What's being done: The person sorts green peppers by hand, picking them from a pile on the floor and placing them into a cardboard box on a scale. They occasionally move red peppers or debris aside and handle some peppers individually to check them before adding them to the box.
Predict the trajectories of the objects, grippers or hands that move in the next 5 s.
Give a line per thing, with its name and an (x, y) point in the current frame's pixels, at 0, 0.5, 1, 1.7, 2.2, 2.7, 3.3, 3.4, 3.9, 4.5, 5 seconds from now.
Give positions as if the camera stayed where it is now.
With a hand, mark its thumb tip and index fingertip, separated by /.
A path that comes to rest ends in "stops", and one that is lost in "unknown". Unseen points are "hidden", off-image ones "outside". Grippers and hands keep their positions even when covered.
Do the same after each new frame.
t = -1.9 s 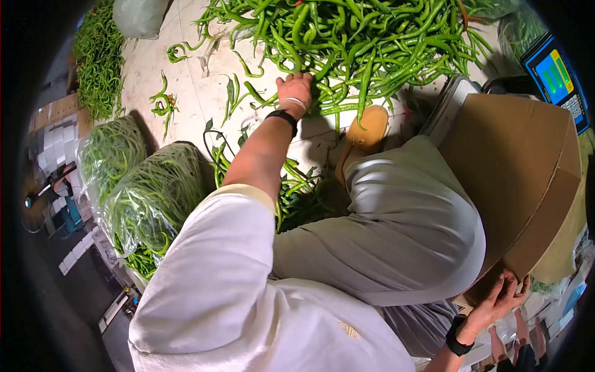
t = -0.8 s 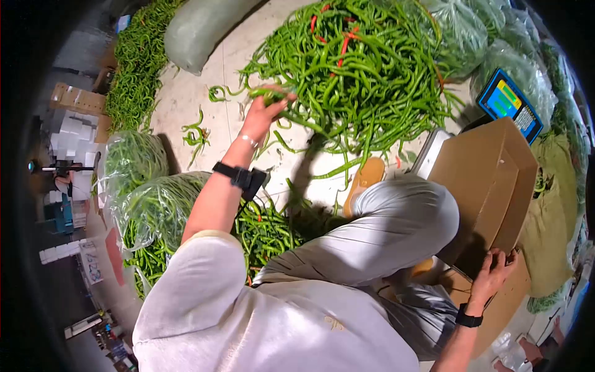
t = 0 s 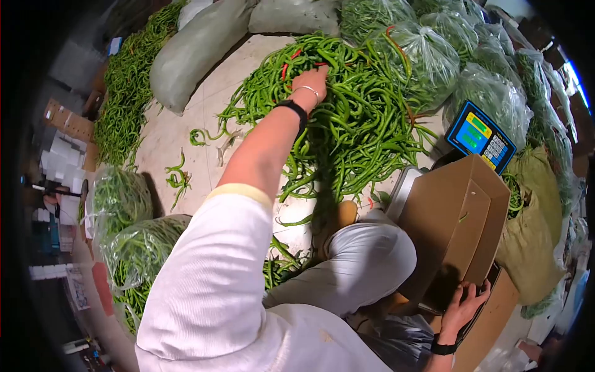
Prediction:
handful of red and green peppers: (318, 67) (322, 88) (301, 58) (238, 17) (243, 204) hidden hidden hidden hidden hidden hidden
bunch of green peppers: hidden hidden hidden hidden hidden hidden (323, 120) (322, 118) (318, 121) (249, 10) hidden
left hand: (320, 83)/(324, 69) (324, 94)/(314, 88) (303, 50)/(302, 54) (207, 7)/(216, 5) (242, 202)/(248, 200) (281, 195)/(273, 165) (319, 135)/(324, 113) (318, 131)/(321, 111) (313, 131)/(319, 114) outside unknown
right hand: (464, 289)/(467, 285) (465, 288)/(469, 286) (464, 291)/(469, 289) (462, 296)/(467, 295) (462, 295)/(466, 294) (462, 290)/(466, 287) (463, 285)/(465, 284) (463, 284)/(464, 283) (465, 286)/(467, 286) (464, 299)/(469, 297) (484, 327)/(492, 317)

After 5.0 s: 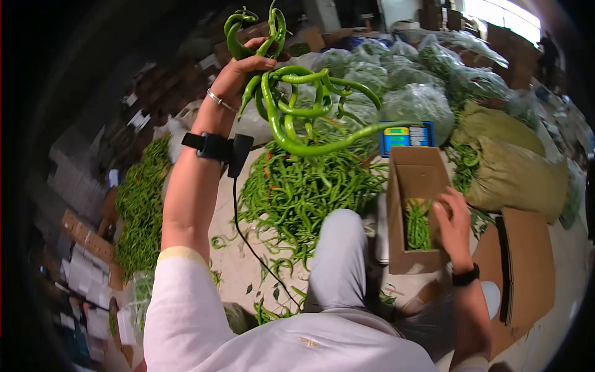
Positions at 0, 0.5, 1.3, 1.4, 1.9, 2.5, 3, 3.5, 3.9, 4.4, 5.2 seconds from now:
bunch of green peppers: (288, 88) (419, 139) (428, 198) (420, 220) (420, 220) (420, 220) (420, 220) hidden hidden hidden hidden
long green pepper: (311, 151) (437, 215) (490, 253) (491, 255) (469, 234) (396, 182) hidden hidden hidden hidden hidden
long green pepper: hidden hidden hidden hidden hidden hidden hidden (419, 180) (426, 171) hidden hidden
left hand: (270, 61)/(275, 41) (427, 112)/(430, 96) (440, 177)/(432, 168) (431, 192)/(424, 176) (454, 255)/(461, 251) (393, 197)/(399, 196) (275, 333)/(277, 336) (310, 297)/(315, 296) (308, 302)/(310, 297) (300, 312)/(303, 309) (315, 278)/(313, 275)
right hand: (438, 208)/(442, 200) (459, 198)/(458, 192) (503, 237)/(493, 242) (504, 240)/(495, 245) (483, 218)/(467, 221) (475, 221)/(471, 218) (453, 205)/(455, 196) (422, 188)/(423, 190) (436, 189)/(437, 192) (397, 227)/(396, 229) (410, 209)/(409, 207)

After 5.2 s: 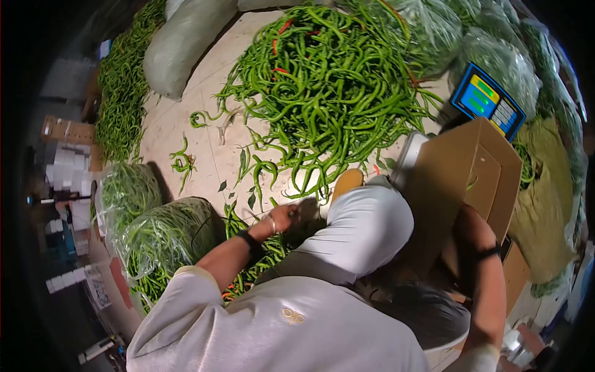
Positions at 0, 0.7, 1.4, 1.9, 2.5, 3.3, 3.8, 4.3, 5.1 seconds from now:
open cardboard box: (460, 195) (461, 198) (460, 199) (463, 203) (469, 214) stops
bunch of green peppers: hidden (328, 115) (318, 106) (287, 47) (501, 77) (455, 197) hidden hidden hidden
long hooked green pepper: hidden hidden hidden hidden hidden (496, 271) (483, 304) (483, 315) (477, 285)
left hand: (300, 218)/(299, 210) (341, 120)/(318, 101) (320, 115)/(300, 97) (258, 37)/(256, 26) unknown
right hand: (455, 216)/(454, 206) (470, 260)/(476, 256) (470, 264)/(471, 262) (470, 275)/(475, 271) (501, 321)/(510, 313) (484, 309)/(478, 303) (457, 332)/(464, 325) (467, 349)/(463, 333) (442, 329)/(443, 321)

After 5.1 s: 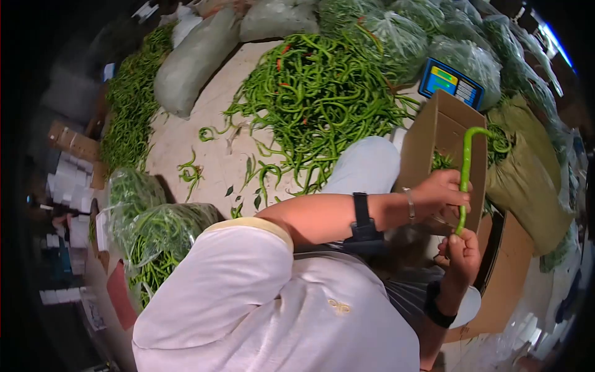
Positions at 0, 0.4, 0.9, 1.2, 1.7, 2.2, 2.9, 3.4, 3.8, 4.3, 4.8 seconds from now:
open cardboard box: (446, 153) (446, 153) (446, 153) (446, 153) (446, 153) (446, 153) (446, 153) (440, 156) (438, 155) (434, 157) (431, 158)
long hooked green pepper: (465, 177) (463, 169) (501, 180) (502, 182) (492, 175) (481, 156) (339, 93) hidden hidden hidden hidden
small handful of green peppers: hidden hidden hidden hidden hidden hidden hidden hidden (372, 100) (343, 96) (323, 116)
left hand: (468, 198)/(469, 190) (459, 187)/(462, 176) (374, 102)/(378, 94) (381, 113)/(385, 108) (376, 111)/(381, 107) (392, 118)/(397, 113) (342, 94)/(349, 98) (330, 146)/(325, 140) (373, 110)/(374, 102) (342, 99)/(348, 100) (322, 121)/(329, 120)
right hand: (454, 236)/(453, 232) (460, 232)/(461, 225) (502, 231)/(503, 225) (499, 231)/(501, 227) (494, 229)/(496, 225) (487, 216)/(489, 213) (481, 209)/(492, 202) (462, 193)/(482, 185) stops

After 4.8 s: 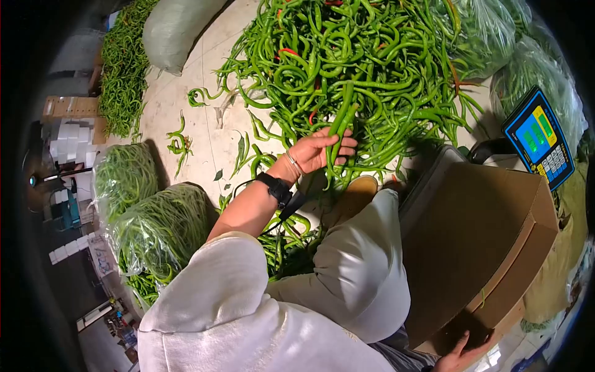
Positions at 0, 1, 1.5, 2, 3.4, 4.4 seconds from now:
open cardboard box: (474, 251) (474, 253) (474, 251) (472, 250) (475, 250) (483, 273)
small handful of green peppers: hidden (382, 82) (369, 90) (340, 114) hidden hidden
bunch of green peppers: hidden hidden hidden hidden (385, 139) (361, 119)
left hand: (336, 136)/(350, 131) (380, 96)/(389, 89) (366, 107)/(380, 98) (349, 131)/(349, 124) (390, 159)/(400, 144) (351, 145)/(361, 117)

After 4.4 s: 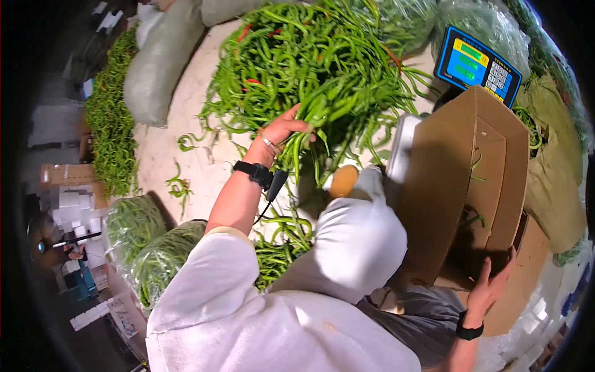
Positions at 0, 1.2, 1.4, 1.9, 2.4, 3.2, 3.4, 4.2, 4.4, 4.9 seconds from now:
open cardboard box: (465, 191) (483, 271) (483, 271) (483, 271) (483, 271) (464, 206) (471, 213) stops
bunch of green peppers: (321, 116) (474, 156) (476, 162) (461, 180) (449, 188) stops
single green pepper: hidden hidden hidden hidden hidden hidden hidden hidden (452, 234) (537, 206)
left hand: (309, 129)/(313, 109) outside/(524, 328) (477, 370)/(526, 320) (523, 262)/(513, 217) (282, 166)/(287, 154) (295, 199)/(301, 192) (339, 159)/(344, 141) (440, 204)/(441, 204) (442, 219)/(443, 221) (529, 222)/(528, 214)
right hand: (493, 259)/(513, 246) (503, 358)/(519, 341) (506, 354)/(521, 337) (504, 340)/(517, 325) (522, 306)/(534, 291) (491, 258)/(500, 247) (526, 256)/(537, 239) (562, 254)/(561, 248) (561, 254)/(561, 248) (561, 247)/(561, 236)

